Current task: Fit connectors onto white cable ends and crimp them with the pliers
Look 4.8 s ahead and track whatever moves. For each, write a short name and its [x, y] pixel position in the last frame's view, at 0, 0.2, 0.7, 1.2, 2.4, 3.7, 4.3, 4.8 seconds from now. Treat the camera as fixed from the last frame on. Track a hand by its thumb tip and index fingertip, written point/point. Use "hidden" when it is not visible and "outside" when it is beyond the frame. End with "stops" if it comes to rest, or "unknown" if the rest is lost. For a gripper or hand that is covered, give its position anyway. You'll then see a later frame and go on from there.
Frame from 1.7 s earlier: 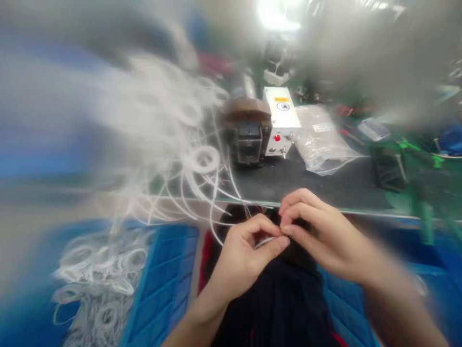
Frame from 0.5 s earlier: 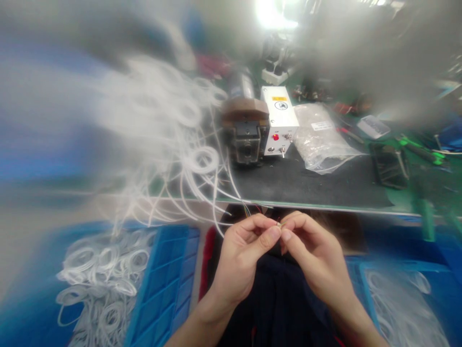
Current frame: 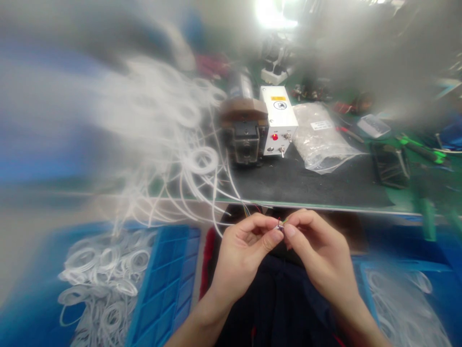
white cable: [278, 228] [277, 228] [267, 242] [271, 232] [270, 224] [261, 237] stops
left hand: [282, 233]/[279, 229] [281, 231]/[279, 227] [270, 222]/[275, 221] [268, 221]/[272, 226] [270, 227]/[271, 226] [277, 233]/[278, 237] [276, 231]/[280, 238] [274, 229]/[277, 236]
right hand: [284, 226]/[286, 235] [285, 227]/[284, 233] [280, 228]/[281, 235] [279, 229]/[279, 236] [276, 229]/[276, 238] [280, 227]/[282, 231] [284, 228]/[289, 238] [282, 231]/[284, 234]

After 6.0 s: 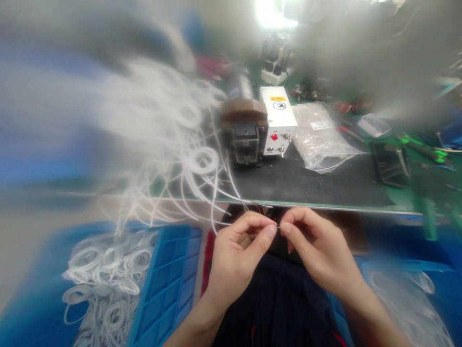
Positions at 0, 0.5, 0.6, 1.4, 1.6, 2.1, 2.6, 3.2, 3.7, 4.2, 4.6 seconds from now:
white cable: [274, 227] [258, 235] [258, 235] [263, 232] [264, 232] [263, 233] [265, 233] [260, 232] stops
left hand: [272, 226]/[275, 230] [275, 230]/[280, 230] [275, 231]/[281, 229] [278, 231]/[284, 235] [278, 231]/[285, 235] [279, 230]/[282, 237] [281, 231]/[284, 236] [280, 228]/[281, 236] stops

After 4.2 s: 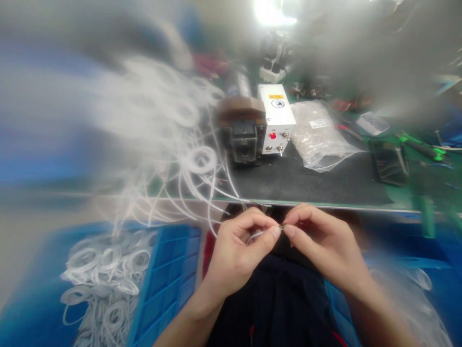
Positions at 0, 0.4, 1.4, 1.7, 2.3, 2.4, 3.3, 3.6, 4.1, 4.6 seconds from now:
left hand: [277, 229]/[279, 234] [278, 228]/[279, 233] [280, 230]/[281, 237] [280, 230]/[283, 236] [279, 230]/[280, 236] [280, 230]/[282, 234] [282, 229]/[283, 235] [284, 229]/[285, 237] [287, 229]/[285, 236] [284, 224]/[282, 231]

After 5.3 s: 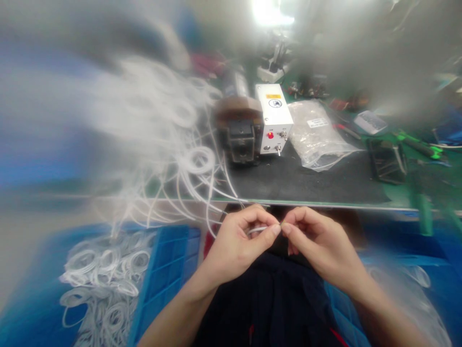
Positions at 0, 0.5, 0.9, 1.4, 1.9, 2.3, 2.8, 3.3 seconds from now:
white cable: [258, 228] [262, 228] [265, 225] [266, 224] [267, 224] [267, 225] [267, 226] [270, 220]
left hand: [281, 228]/[279, 234] [280, 225]/[280, 233] [286, 221]/[286, 230] [288, 220]/[287, 228] [289, 220]/[286, 228] [290, 221]/[287, 229] [291, 223]/[289, 232] [293, 218]/[291, 228]
right hand: [281, 225]/[284, 233] [284, 224]/[286, 232] [291, 219]/[292, 226] [290, 217]/[292, 226] [291, 219]/[293, 229] [291, 224]/[295, 229] [290, 216]/[293, 232] [293, 211]/[296, 230]

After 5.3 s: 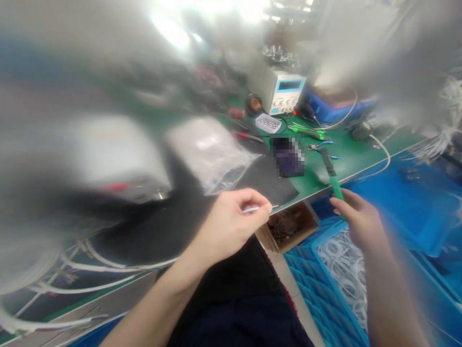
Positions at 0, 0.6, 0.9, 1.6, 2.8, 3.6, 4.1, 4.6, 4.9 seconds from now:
white cable: [251, 209] [259, 216] [258, 217] [259, 217] [260, 218] [184, 250] [164, 265] [151, 272] [147, 279]
green-handled crimping pliers: hidden [294, 212] [286, 213] [284, 212] [286, 213] [295, 207] [301, 202] stops
left hand: [269, 208]/[270, 214] [276, 217]/[278, 222] [272, 219]/[277, 222] [274, 220]/[278, 224] [276, 220]/[280, 225] [206, 237]/[209, 240] [186, 243]/[196, 247] [174, 252]/[182, 259] [171, 254]/[178, 262]

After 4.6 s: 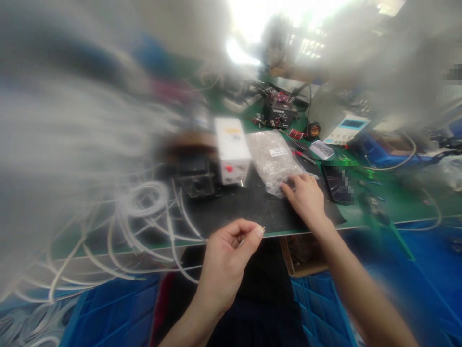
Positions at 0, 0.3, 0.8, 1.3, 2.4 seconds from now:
white cable: [242, 236] [241, 239] [246, 250] [248, 255] [249, 255]
small clear connector: hidden hidden [286, 233] [279, 241] [276, 244]
left hand: [263, 227]/[262, 235] [262, 228]/[262, 236] [268, 235]/[269, 246] [271, 240]/[273, 251] [271, 244]/[271, 256]
right hand: [283, 184]/[288, 181] [286, 181]/[284, 182] [290, 226]/[282, 231] [282, 234]/[275, 233] [280, 241]/[272, 237]

